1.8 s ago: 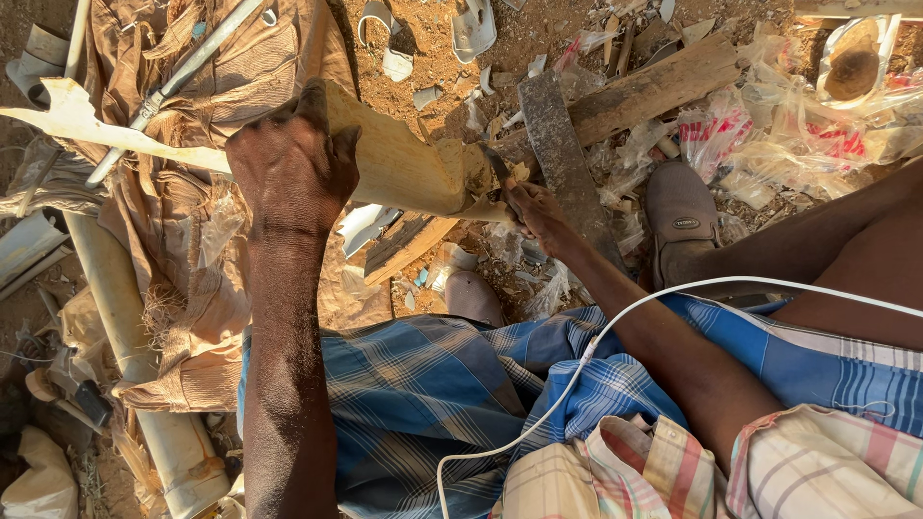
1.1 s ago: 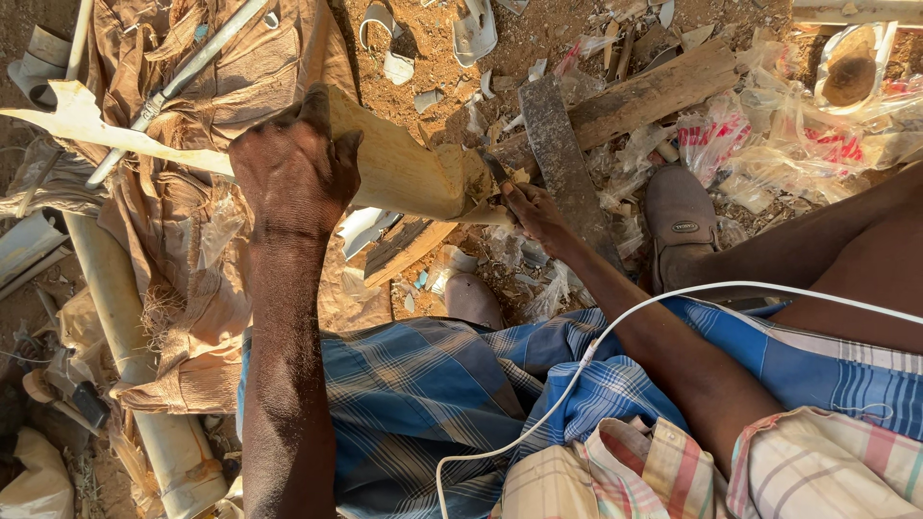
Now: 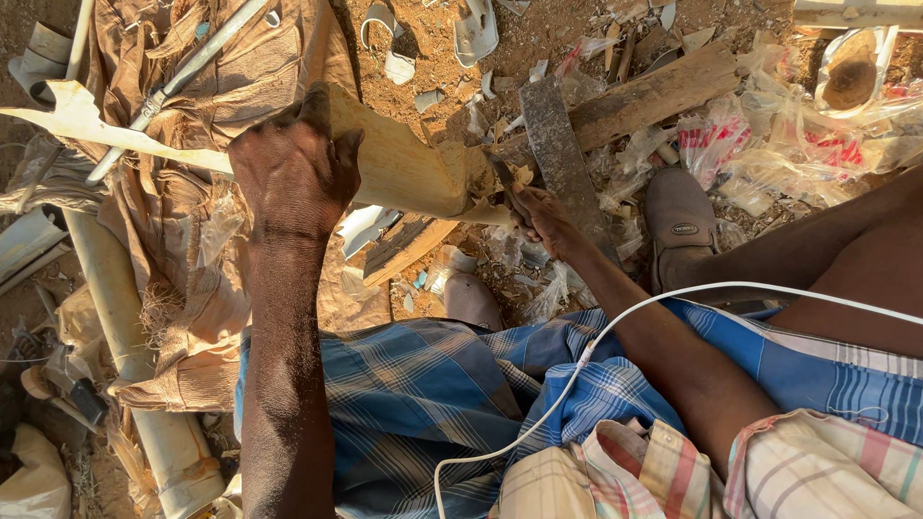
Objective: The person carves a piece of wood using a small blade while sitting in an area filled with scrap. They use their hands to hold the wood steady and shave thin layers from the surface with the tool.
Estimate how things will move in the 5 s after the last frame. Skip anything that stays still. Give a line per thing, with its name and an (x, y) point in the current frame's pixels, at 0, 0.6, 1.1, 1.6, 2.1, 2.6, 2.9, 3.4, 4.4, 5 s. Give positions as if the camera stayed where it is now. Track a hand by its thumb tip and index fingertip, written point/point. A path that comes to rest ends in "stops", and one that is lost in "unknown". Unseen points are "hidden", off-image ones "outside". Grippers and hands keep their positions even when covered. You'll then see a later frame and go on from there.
left hand: (365, 136)/(324, 108) (365, 132)/(327, 88) (364, 138)/(326, 94) (365, 134)/(328, 90) (365, 136)/(329, 96) (361, 136)/(323, 89) (359, 135)/(321, 93) (363, 134)/(324, 92) (365, 141)/(323, 91) (373, 134)/(336, 87)

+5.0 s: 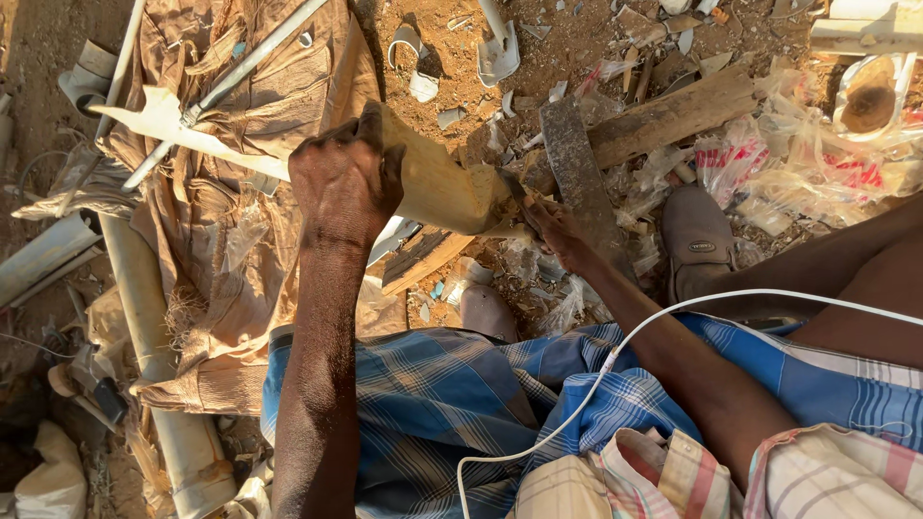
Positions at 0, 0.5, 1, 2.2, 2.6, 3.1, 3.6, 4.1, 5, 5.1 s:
small dark knife: (522, 198) (517, 203) (509, 198) (491, 227) (489, 223) (487, 214) (489, 221) (498, 203) (466, 205) (479, 209)
left hand: (403, 148)/(371, 103) (399, 134)/(365, 98) (387, 128)/(354, 99) (381, 132)/(352, 127) (390, 128)/(357, 107) stops
right hand: (528, 201)/(527, 221) (525, 206)/(522, 232) (512, 204)/(517, 230) (485, 234)/(484, 254) (488, 226)/(483, 252) (489, 219)/(478, 244) (485, 222)/(484, 255) (492, 215)/(485, 240) (469, 218)/(466, 249) (478, 219)/(472, 247)

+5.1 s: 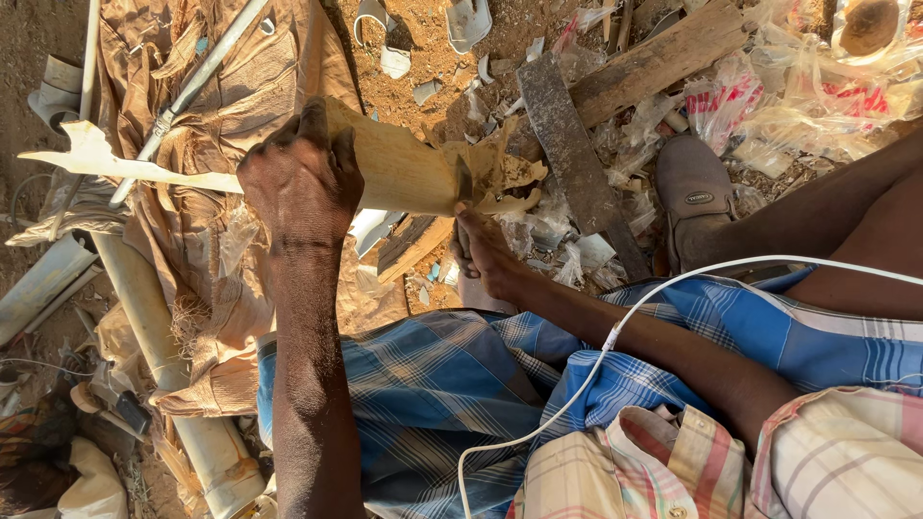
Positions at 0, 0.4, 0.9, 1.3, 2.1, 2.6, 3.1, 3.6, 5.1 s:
small dark knife: (463, 192) (432, 200) (426, 202) (465, 189) (542, 186) (518, 195) (525, 192) (524, 197) (496, 194)
left hand: (347, 128)/(316, 99) (348, 127)/(316, 100) (345, 132)/(314, 105) (344, 132)/(311, 104) (340, 135)/(301, 154) (348, 130)/(307, 134) (351, 136)/(314, 137) (357, 135)/(322, 137) (342, 124)/(305, 133)
right hand: (463, 203)/(461, 232) (438, 215)/(439, 245) (429, 224)/(430, 250) (464, 209)/(464, 227) (541, 194)/(539, 218) (518, 202)/(520, 228) (522, 199)/(521, 228) (521, 205)/(522, 230) (487, 203)/(487, 228)

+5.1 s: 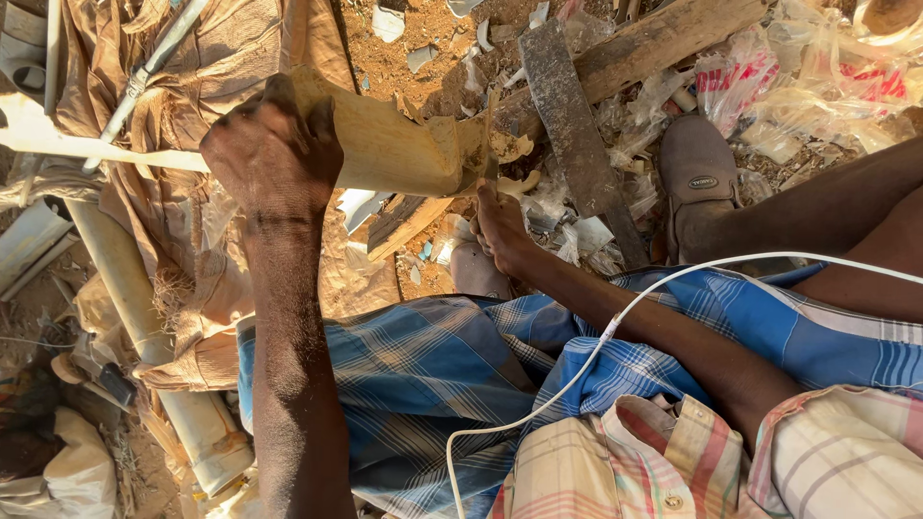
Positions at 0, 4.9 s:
small dark knife: (489, 176) (519, 137)
left hand: (326, 96)/(285, 103) (347, 109)/(328, 83)
right hand: (479, 184)/(478, 211) (524, 153)/(533, 160)

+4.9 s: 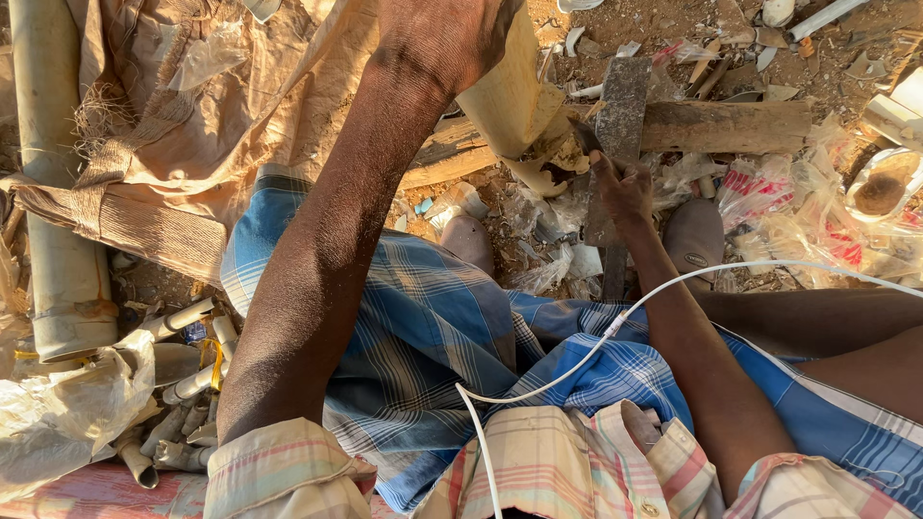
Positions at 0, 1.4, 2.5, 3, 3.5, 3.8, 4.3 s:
small dark knife: (591, 144) (569, 163) (567, 180) (569, 165) (571, 164) (582, 153) (562, 168)
left hand: (497, 20)/outside (497, 17)/outside (506, 6)/outside (508, 17)/outside (514, 5)/outside (524, 6)/outside (527, 8)/outside
right hand: (591, 159)/(589, 172) (575, 173)/(584, 180) (562, 191)/(571, 187) (571, 177)/(580, 175) (568, 179)/(579, 175) (577, 168)/(580, 173) (563, 180)/(569, 182)

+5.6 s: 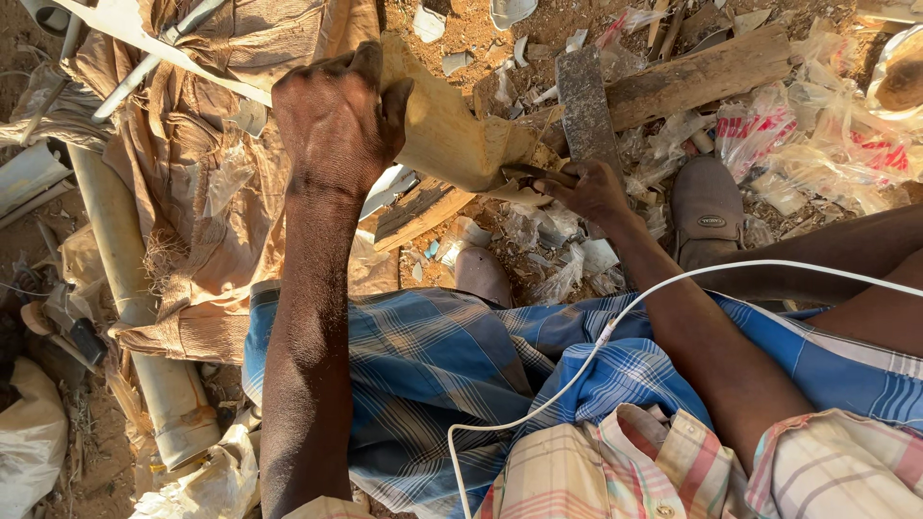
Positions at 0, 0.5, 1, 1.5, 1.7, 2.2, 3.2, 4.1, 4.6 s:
broken cream-colored pipe piece with a long jagged tip: (421, 127) (423, 122) (429, 117) (433, 115) (434, 114) (445, 111) (446, 108) (448, 106) (430, 116)
small dark knife: (534, 173) (543, 200) (579, 172) (563, 178) (548, 189) (542, 187) (539, 183) (535, 173) (544, 180)
left hand: (411, 83)/(372, 63) (411, 77)/(373, 74) (410, 74)/(373, 68) (411, 74)/(372, 71) (412, 69)/(373, 73) (423, 74)/(394, 54) (424, 74)/(395, 55) (430, 69)/(399, 43) (409, 81)/(376, 85)
right hand: (545, 186)/(555, 181) (539, 208)/(549, 211) (579, 181)/(582, 209) (573, 180)/(560, 211) (555, 188)/(547, 218) (550, 181)/(537, 213) (547, 178)/(537, 214) (546, 170)/(534, 200) (543, 185)/(544, 220)

